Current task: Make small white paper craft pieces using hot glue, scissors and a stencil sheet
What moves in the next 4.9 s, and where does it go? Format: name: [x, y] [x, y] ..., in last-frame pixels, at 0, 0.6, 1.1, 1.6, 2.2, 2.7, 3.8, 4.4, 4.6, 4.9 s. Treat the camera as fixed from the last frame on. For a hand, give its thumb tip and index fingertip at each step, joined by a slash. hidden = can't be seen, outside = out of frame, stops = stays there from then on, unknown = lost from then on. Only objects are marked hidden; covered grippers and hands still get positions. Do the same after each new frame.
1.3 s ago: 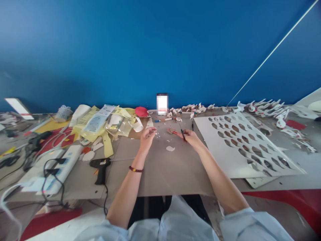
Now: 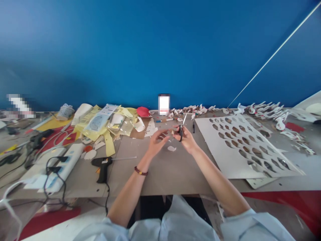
black-handled scissors: [182, 129] [178, 134] [179, 135] [178, 136] [180, 136] [180, 136] [176, 139] [179, 137] [181, 136] [176, 143]
small tan paper piece: hidden [172, 136] [173, 138] [174, 139] [172, 139] [171, 139] [169, 139] [171, 137] [169, 136] [166, 133]
left hand: [169, 137]/[168, 131] [172, 140]/[173, 135] [172, 139]/[174, 138] [175, 142]/[176, 139] [173, 140]/[173, 140] [173, 140]/[171, 142] [171, 137]/[167, 143] [171, 137]/[169, 137] [170, 136]/[167, 136] [165, 133]/[163, 136]
right hand: [173, 136]/[177, 131] [172, 141]/[174, 135] [172, 142]/[176, 139] [172, 143]/[176, 140] [172, 142]/[174, 140] [172, 142]/[174, 141] [170, 144]/[171, 142] [173, 139]/[175, 140] [174, 138]/[174, 140] [171, 144]/[173, 145]

